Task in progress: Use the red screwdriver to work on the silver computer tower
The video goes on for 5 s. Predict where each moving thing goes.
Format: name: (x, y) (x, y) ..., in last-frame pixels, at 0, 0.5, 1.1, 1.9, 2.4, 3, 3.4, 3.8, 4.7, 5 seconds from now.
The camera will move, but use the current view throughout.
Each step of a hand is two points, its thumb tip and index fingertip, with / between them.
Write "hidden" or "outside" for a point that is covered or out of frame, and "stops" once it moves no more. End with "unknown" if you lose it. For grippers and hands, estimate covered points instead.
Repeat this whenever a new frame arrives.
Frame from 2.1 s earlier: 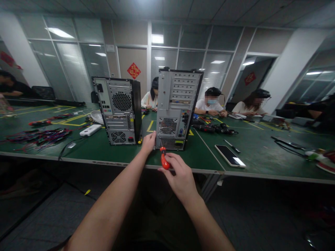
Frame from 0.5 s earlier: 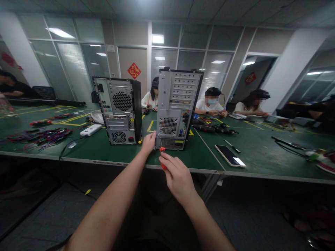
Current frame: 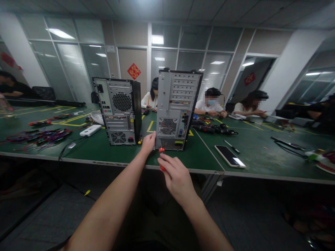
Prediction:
right hand: (164, 167)/(155, 160) (164, 166)/(157, 159) (162, 166)/(161, 158) (163, 167)/(158, 160) (163, 166)/(160, 157) (162, 165)/(161, 157) (163, 165)/(163, 156) (163, 165)/(161, 157) (166, 166)/(157, 157) (164, 166)/(160, 155)

